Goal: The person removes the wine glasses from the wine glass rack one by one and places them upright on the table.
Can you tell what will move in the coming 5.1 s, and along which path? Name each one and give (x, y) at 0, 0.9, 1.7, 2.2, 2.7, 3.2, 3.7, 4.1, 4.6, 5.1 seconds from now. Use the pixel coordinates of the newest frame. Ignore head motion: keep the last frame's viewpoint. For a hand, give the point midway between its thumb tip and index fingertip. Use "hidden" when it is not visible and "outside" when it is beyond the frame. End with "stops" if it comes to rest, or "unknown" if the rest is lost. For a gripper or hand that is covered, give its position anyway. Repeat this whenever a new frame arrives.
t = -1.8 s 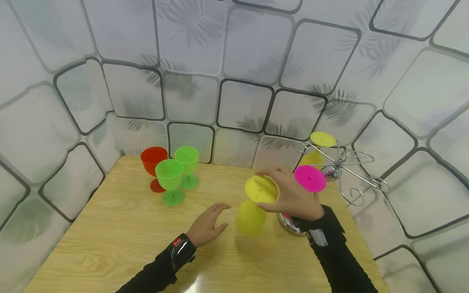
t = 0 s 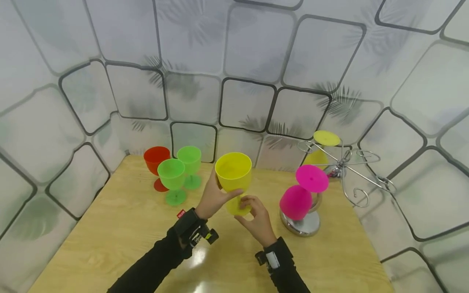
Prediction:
yellow plastic wine glass: (235, 181) (227, 160) (219, 168) stops
pink plastic wine glass: (300, 197) (300, 197) (300, 197) (300, 197) (300, 197) (298, 196) (294, 191) (297, 183) (313, 188) (302, 203)
left hand: (237, 174) (223, 160) (217, 174) (245, 207) (252, 225) stops
right hand: (237, 212) (251, 210) (248, 218) (275, 217) (320, 162) (307, 182) (306, 175) (307, 166) (322, 169) (312, 183)

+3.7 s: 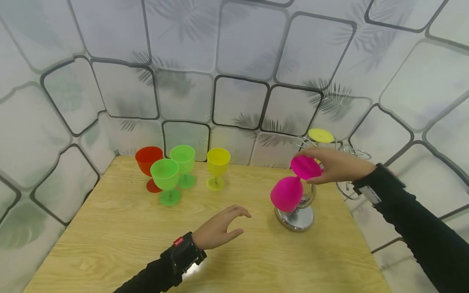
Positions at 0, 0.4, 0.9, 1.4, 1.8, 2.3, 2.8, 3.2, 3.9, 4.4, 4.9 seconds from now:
pink plastic wine glass: (292, 188) (294, 180) (309, 185) (299, 199) (260, 191) (234, 170) (226, 185) (229, 192) (230, 183) (220, 184) (220, 185)
left hand: (247, 223) (247, 223) (247, 224) (246, 224) (242, 224) (230, 208) (222, 179) (230, 186) (230, 180) (219, 181) (219, 189)
right hand: (301, 172) (301, 163) (316, 166) (307, 179) (270, 177) (266, 185) (242, 209) (240, 208) (254, 207) (250, 207) (269, 213)

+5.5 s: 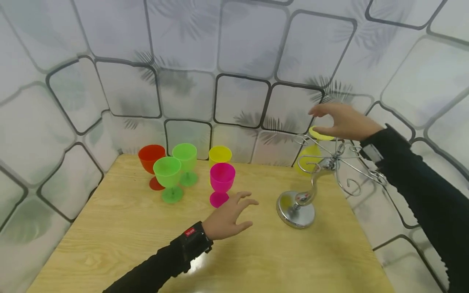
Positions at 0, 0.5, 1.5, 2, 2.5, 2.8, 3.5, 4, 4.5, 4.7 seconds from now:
yellow plastic wine glass: (311, 155) (311, 154) (319, 149) (320, 155) (286, 147) (268, 153) (270, 203) (254, 189) (251, 184) (251, 185)
left hand: (255, 212) (258, 223) (265, 246) (267, 246) (262, 242) (260, 240) (257, 241) (252, 226) (242, 175) (249, 172)
right hand: (311, 125) (316, 134) (325, 129) (323, 130) (290, 124) (272, 130) (274, 189) (286, 199) (266, 213) (263, 213)

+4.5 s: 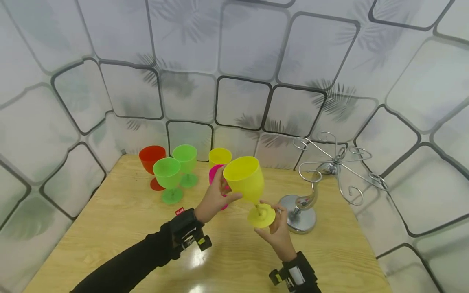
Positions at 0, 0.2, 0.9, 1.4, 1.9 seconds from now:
yellow plastic wine glass: (248, 186) (248, 188) (259, 165) (253, 172) hidden
left hand: (239, 178) (245, 174) (259, 159) (254, 165) unknown

